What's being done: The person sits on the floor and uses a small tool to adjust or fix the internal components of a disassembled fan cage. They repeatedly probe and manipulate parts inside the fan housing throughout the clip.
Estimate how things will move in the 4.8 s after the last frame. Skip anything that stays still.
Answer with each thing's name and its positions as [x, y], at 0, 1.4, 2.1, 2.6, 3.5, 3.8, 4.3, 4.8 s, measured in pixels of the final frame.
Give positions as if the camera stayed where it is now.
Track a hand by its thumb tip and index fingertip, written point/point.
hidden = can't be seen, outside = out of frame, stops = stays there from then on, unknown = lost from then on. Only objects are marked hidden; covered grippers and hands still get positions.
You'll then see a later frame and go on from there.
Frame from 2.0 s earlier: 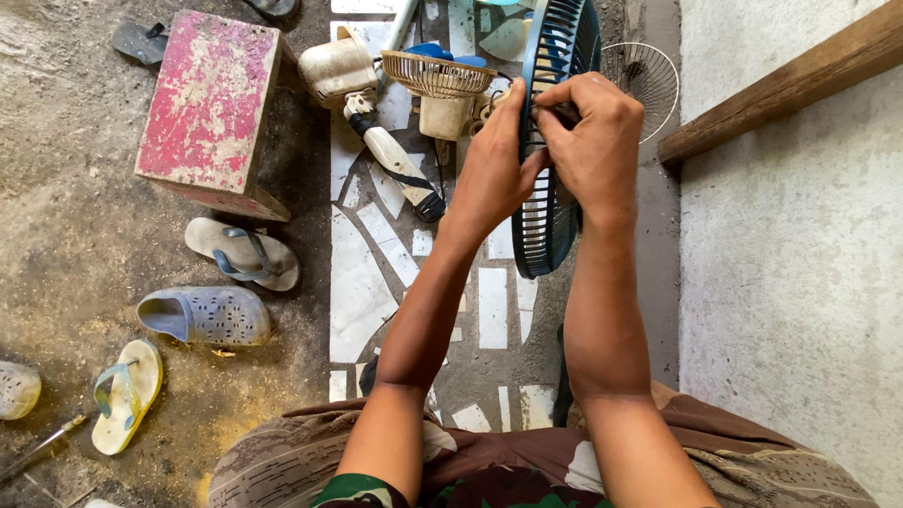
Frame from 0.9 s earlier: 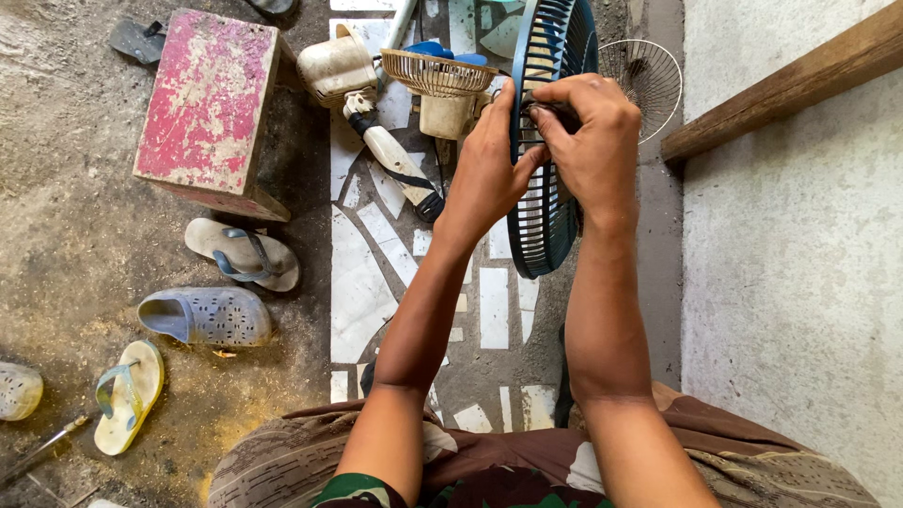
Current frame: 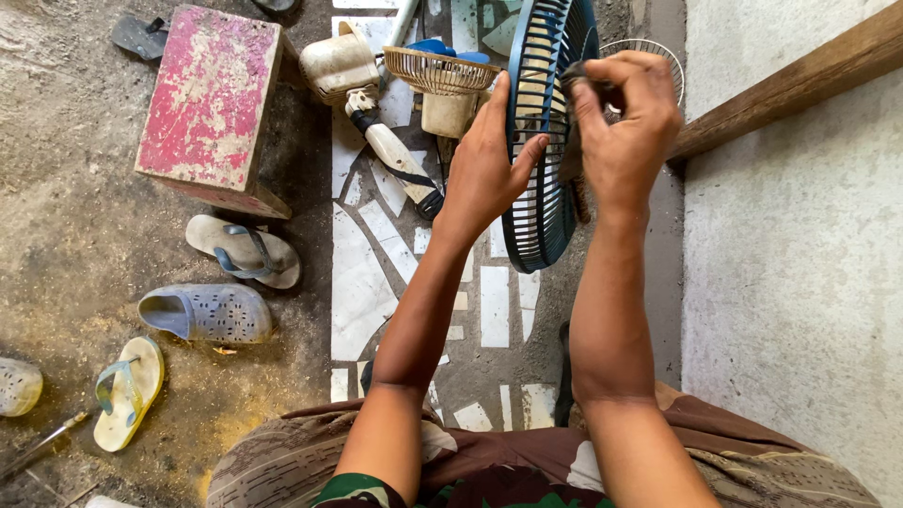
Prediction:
blue plastic fan grille: [549, 127] [557, 125] [562, 125] [569, 124] [564, 124] [559, 125] stops
dark brown cleaning rag: [580, 99] [545, 124] [557, 126] [567, 122] [558, 122] [564, 112] [554, 112] [575, 107]
left hand: [544, 136]/[498, 67] [547, 149]/[513, 80] [557, 153]/[519, 83] [564, 154]/[525, 81] [561, 154]/[520, 81] [561, 150]/[514, 76] [551, 152]/[509, 80] [553, 145]/[499, 78]
right hand: [580, 81]/[587, 73] [542, 114]/[535, 105] [549, 117]/[547, 103] [559, 112]/[556, 95] [555, 106]/[550, 100] [564, 97]/[559, 91] [554, 104]/[554, 93] [575, 96]/[579, 88]

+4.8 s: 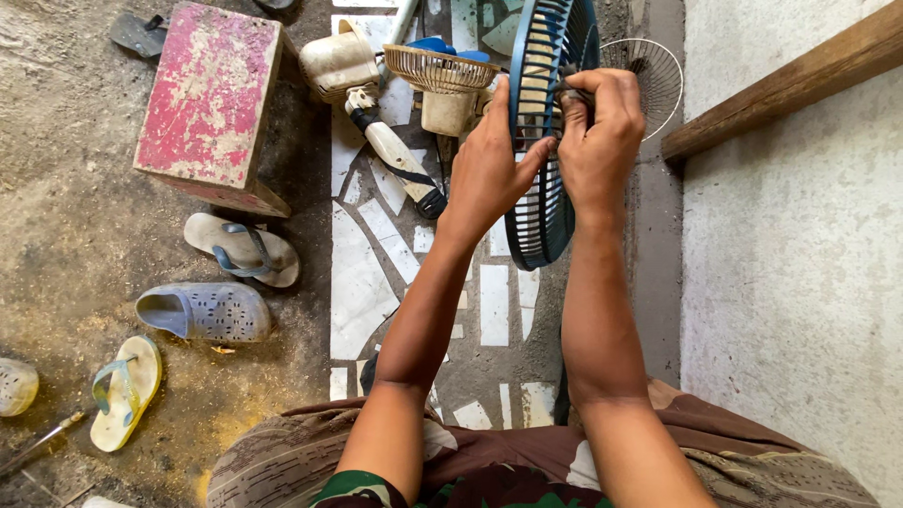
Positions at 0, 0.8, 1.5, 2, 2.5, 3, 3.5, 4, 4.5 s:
dark brown cleaning rag: [571, 104] [564, 123] [562, 128] [564, 119] [566, 118] [559, 129] [568, 125] [558, 123] [560, 121]
left hand: [550, 142]/[496, 75] [543, 135]/[486, 71] [534, 132]/[476, 71] [531, 125]/[473, 62] [537, 129]/[477, 64] [537, 130]/[480, 65] [542, 134]/[488, 66] [533, 131]/[476, 68] [537, 131]/[476, 66]
right hand: [571, 93]/[575, 85] [556, 111]/[555, 102] [561, 113]/[550, 100] [560, 110]/[557, 93] [562, 106]/[562, 95] [575, 97]/[580, 86] [551, 107]/[554, 98] [550, 112]/[543, 94] [547, 103]/[546, 93]

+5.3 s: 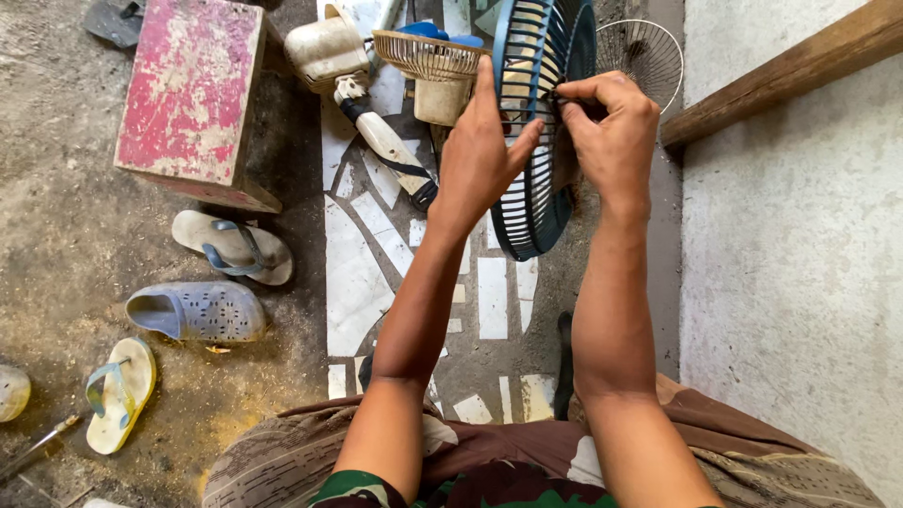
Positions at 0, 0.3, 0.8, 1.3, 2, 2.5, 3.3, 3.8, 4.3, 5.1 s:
dark brown cleaning rag: [569, 121] [565, 112] [563, 120] [566, 129] [565, 123] [565, 130] [566, 134] [563, 142] [567, 135] [570, 129]
right hand: [566, 100]/[561, 86] [558, 90]/[559, 76] [560, 93]/[559, 85] [562, 113]/[553, 101] [559, 106]/[558, 93] [566, 109]/[564, 89] [554, 100]/[556, 86] [552, 119]/[547, 100] [563, 104]/[571, 102] [564, 98]/[571, 101]

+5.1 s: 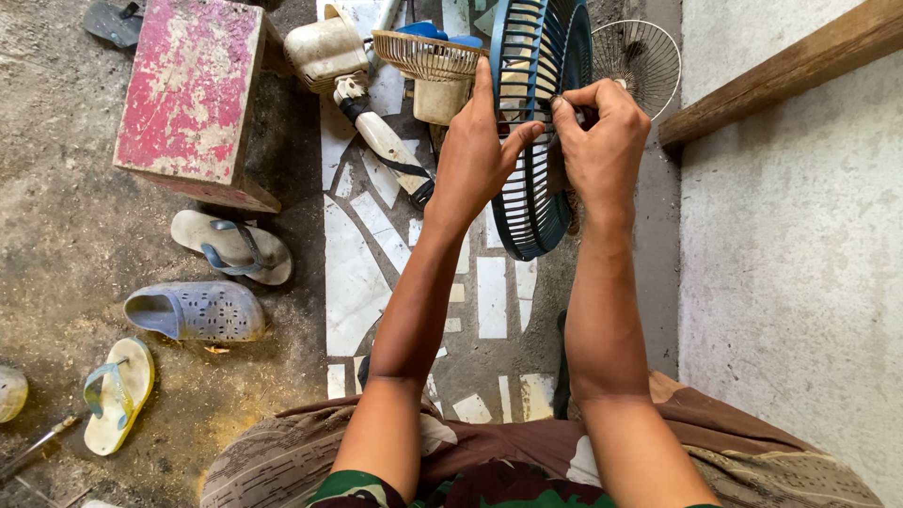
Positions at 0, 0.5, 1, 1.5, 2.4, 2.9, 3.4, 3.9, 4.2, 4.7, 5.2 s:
dark brown cleaning rag: [566, 128] [565, 129] [566, 125] [566, 119] [563, 122] [576, 117] [549, 113] [540, 118] [538, 120] [542, 115] [547, 111]
left hand: [541, 123]/[479, 57] [543, 124]/[480, 57] [546, 126]/[480, 59] [536, 124]/[472, 59] [529, 122]/[469, 54] [527, 125]/[476, 57] [536, 141]/[491, 57] [525, 144]/[493, 59] [529, 141]/[499, 58] [543, 136]/[504, 55] [541, 146]/[507, 61]
right hand: [560, 98]/[567, 101] [562, 94]/[571, 100] [559, 93]/[569, 102] [555, 92]/[564, 99] [547, 106]/[544, 91] [570, 100]/[567, 90] [544, 106]/[544, 98] [529, 118]/[528, 91] [530, 119]/[531, 101] [543, 111]/[539, 101] [548, 107]/[541, 103]

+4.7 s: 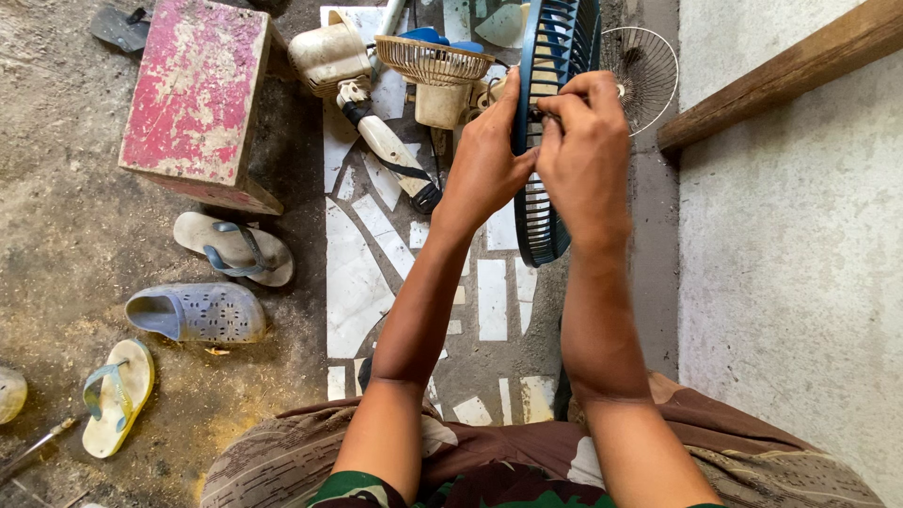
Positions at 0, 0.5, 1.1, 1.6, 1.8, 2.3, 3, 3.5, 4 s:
dark brown cleaning rag: [547, 119] [552, 114] [572, 120] [568, 124] [562, 123] [556, 119] [560, 127] [601, 124] [579, 126]
left hand: [547, 139]/[510, 59] [545, 149]/[513, 64] [552, 150]/[513, 61] [559, 150]/[518, 58] [554, 146]/[513, 61] [553, 145]/[522, 63] [552, 151]/[526, 67] [570, 154]/[529, 66] [558, 155]/[530, 69]
right hand: [548, 114]/[545, 104] [553, 110]/[546, 106] [547, 111]/[543, 108] [574, 109]/[567, 104] [549, 124]/[550, 99] [560, 110]/[556, 102] [560, 116]/[545, 105] [578, 111]/[578, 101] [567, 110]/[555, 103]

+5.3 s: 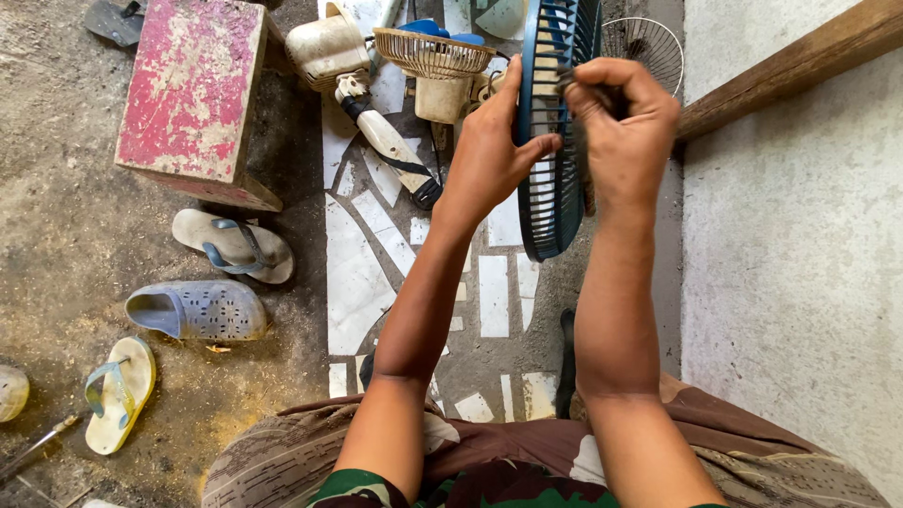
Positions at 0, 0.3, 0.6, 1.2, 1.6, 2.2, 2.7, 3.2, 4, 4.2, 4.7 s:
dark brown cleaning rag: [591, 104] [580, 103] [567, 120] [558, 122] [567, 123] [576, 124] [561, 123] [577, 127] [562, 124] [575, 122] [561, 119]
left hand: [559, 142]/[512, 51] [548, 129]/[504, 52] [548, 131]/[509, 53] [548, 148]/[522, 58] [547, 139]/[509, 52] [550, 145]/[507, 53] [542, 137]/[513, 52] [552, 142]/[511, 37] [556, 150]/[532, 46] stops
right hand: [567, 81]/[574, 72] [560, 104]/[570, 72] [560, 117]/[565, 98] [563, 112]/[554, 106] [559, 115]/[552, 104] [566, 114]/[566, 98] [542, 130]/[555, 100] [581, 141]/[584, 90] [566, 113]/[559, 100] [563, 101]/[567, 93] [571, 111]/[558, 108]

